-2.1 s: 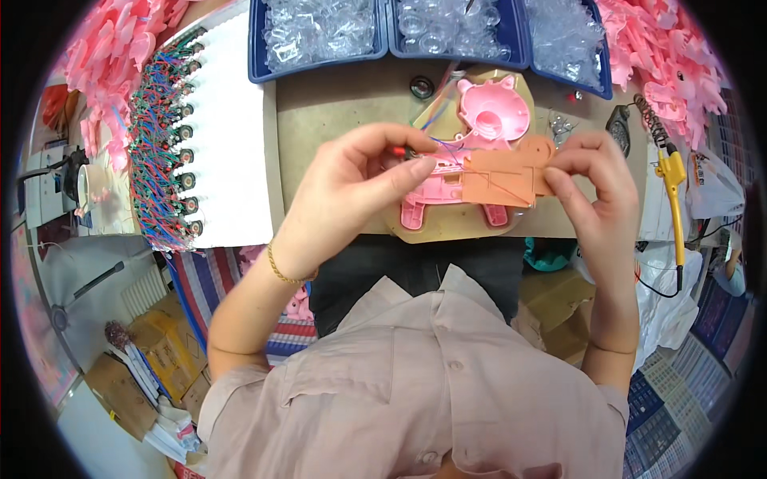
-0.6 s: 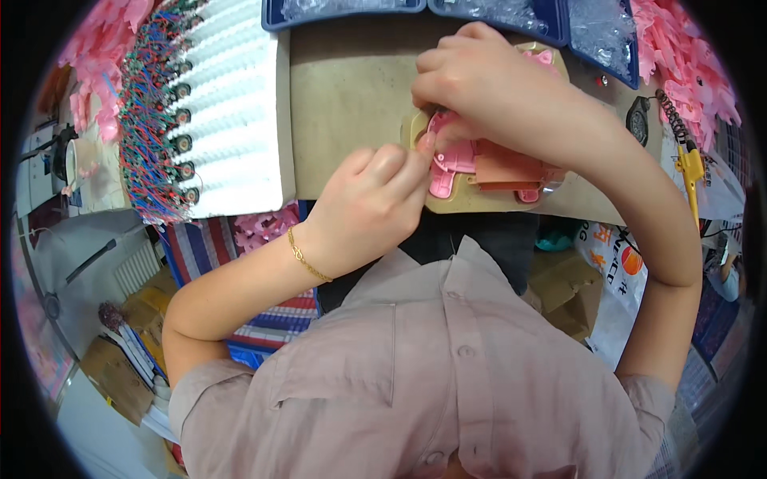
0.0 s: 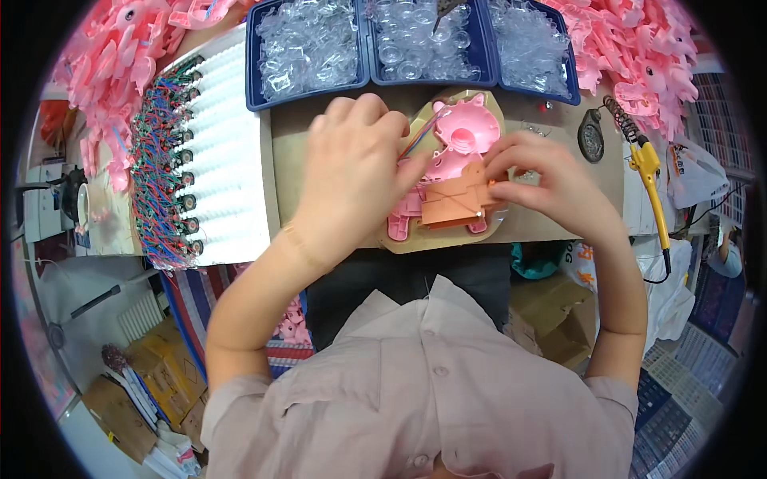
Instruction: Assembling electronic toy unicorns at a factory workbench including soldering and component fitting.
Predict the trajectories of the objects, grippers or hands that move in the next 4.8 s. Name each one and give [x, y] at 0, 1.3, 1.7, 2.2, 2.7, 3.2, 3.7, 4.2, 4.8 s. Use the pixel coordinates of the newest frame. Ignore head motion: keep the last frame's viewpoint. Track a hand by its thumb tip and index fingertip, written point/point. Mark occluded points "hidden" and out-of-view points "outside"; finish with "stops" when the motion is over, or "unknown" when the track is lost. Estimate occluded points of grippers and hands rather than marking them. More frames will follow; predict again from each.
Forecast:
orange plastic gearbox module: [458, 198] [439, 229] [439, 229] [439, 229] [439, 229] [437, 231] [434, 190] [436, 189] [455, 180]
small round speaker with coloured wires: [417, 137] [435, 149] [427, 148] [431, 144] [427, 140] [441, 124] [379, 137] stops
left hand: [407, 161]/[395, 154] [430, 160]/[432, 132] [429, 157]/[422, 146] [423, 156]/[418, 143] [428, 150]/[425, 137] [430, 136]/[420, 123] [377, 187]/[372, 158] [385, 233]/[399, 199] [433, 203]/[446, 167]
right hand: [503, 187]/[500, 170] [497, 203]/[488, 192] [441, 179]/[439, 169] [447, 179]/[444, 170] [445, 178]/[443, 171] [447, 263]/[464, 213] [469, 209]/[441, 163] [464, 215]/[440, 157] [480, 193]/[479, 159]

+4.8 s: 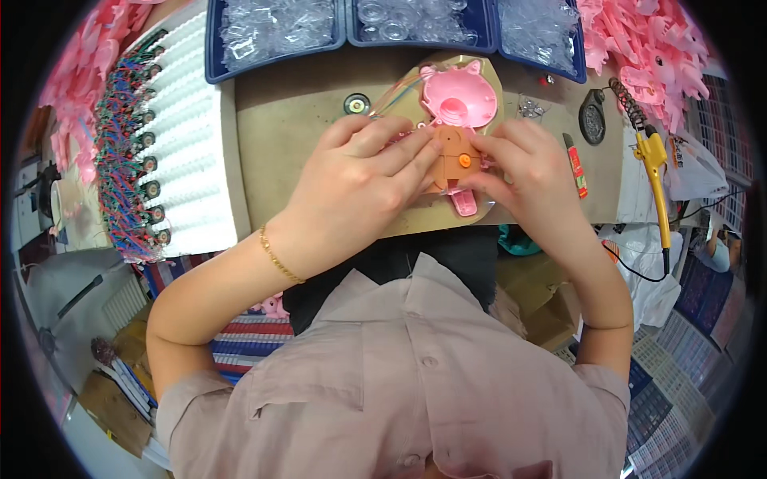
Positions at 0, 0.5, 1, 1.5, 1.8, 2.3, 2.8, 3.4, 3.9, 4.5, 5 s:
orange plastic gearbox module: [446, 159] [435, 164] [435, 164] [435, 164] [435, 164] [435, 164] [421, 162] [428, 157] stops
small round speaker with coloured wires: [357, 105] [392, 104] [391, 96] [448, 110] [448, 111] [451, 111] [456, 110] [448, 111] stops
left hand: [419, 183]/[435, 144] [398, 126]/[374, 122] [406, 149]/[410, 136] [398, 148]/[401, 135] [395, 154]/[397, 140] [402, 142]/[406, 130] [404, 139]/[413, 111] [425, 190]/[441, 165] [427, 204]/[441, 177] [415, 196]/[438, 169] [426, 205]/[448, 181]
right hand: [473, 173]/[474, 135] [433, 85]/[429, 75] [401, 67]/[398, 56] [451, 109]/[458, 95] [462, 117]/[462, 102] [476, 100]/[472, 89] [442, 203]/[440, 181] [493, 198]/[494, 185] [511, 198]/[512, 194] [506, 199]/[501, 199] [501, 193]/[504, 182]

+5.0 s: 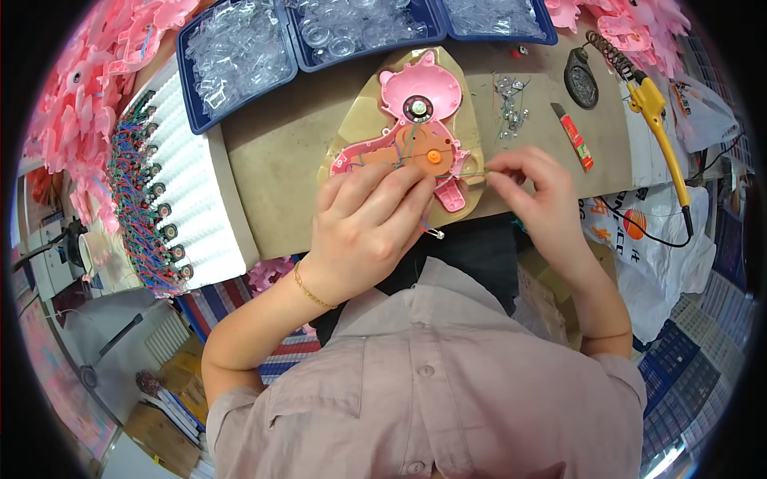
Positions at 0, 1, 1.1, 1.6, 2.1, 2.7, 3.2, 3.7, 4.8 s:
pink unicorn half shell with blue lever: hidden hidden hidden hidden hidden hidden [142, 48] [166, 38] [237, 179]
left hand: [413, 207]/[426, 179] [415, 220]/[426, 192] [415, 220]/[424, 194] [416, 222]/[422, 198] [416, 224]/[422, 201] [415, 247]/[453, 206] [179, 9]/[159, 16] [175, 19]/[161, 44] [229, 227]/[249, 166]
right hand: [492, 181]/[494, 168] [472, 154]/[469, 136] [473, 153]/[469, 136] [470, 162]/[470, 149] [470, 168]/[476, 153] [410, 6]/outside outside outside [436, 251]/[442, 167]

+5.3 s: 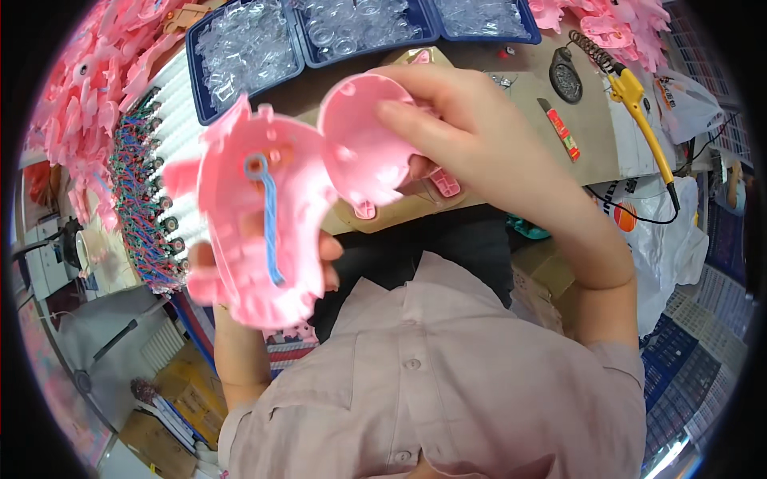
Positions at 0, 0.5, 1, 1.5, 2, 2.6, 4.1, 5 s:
pink unicorn half shell with blue lever: [288, 198] [277, 161] [328, 139] [352, 141] [353, 146] [371, 135] [373, 147] [392, 118]
left hand: [188, 259]/[306, 196] [272, 192]/[281, 150] [322, 163]/[317, 138] [368, 186]/[349, 163] [368, 186]/[349, 162] [377, 190]/[362, 142] [387, 214]/[377, 184] [386, 212]/[413, 170]
right hand: [390, 118]/[364, 110] [439, 220]/[417, 213] [412, 208]/[403, 200] [383, 177]/[374, 160] [384, 175]/[384, 161] [415, 163]/[412, 150] [355, 155]/[381, 143] [372, 131]/[393, 118]

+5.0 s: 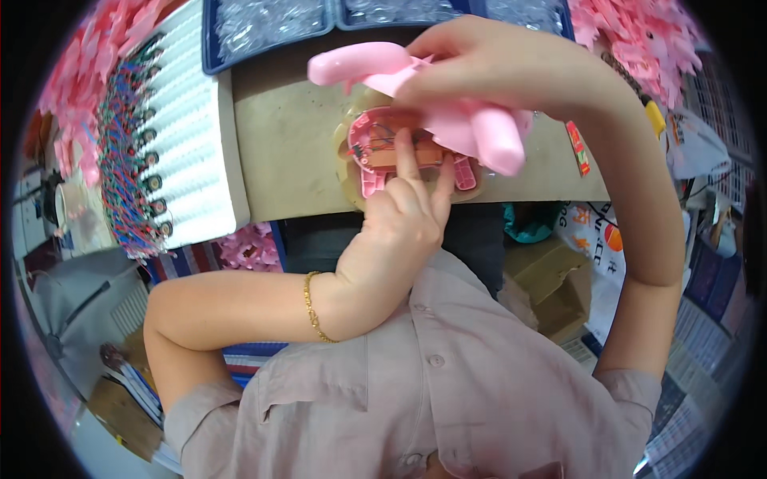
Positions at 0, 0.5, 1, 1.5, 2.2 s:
pink unicorn half shell with blue lever: [431, 96] [419, 128] [411, 126] [428, 108] [440, 114]
left hand: [397, 196]/[434, 156] [371, 240]/[395, 214] [356, 191]/[353, 153] [424, 163]/[427, 48] [405, 172]/[441, 103]
right hand: [411, 105]/[426, 97] [454, 171]/[394, 104] [449, 165]/[389, 103] [457, 150]/[458, 115] [493, 154]/[492, 131]

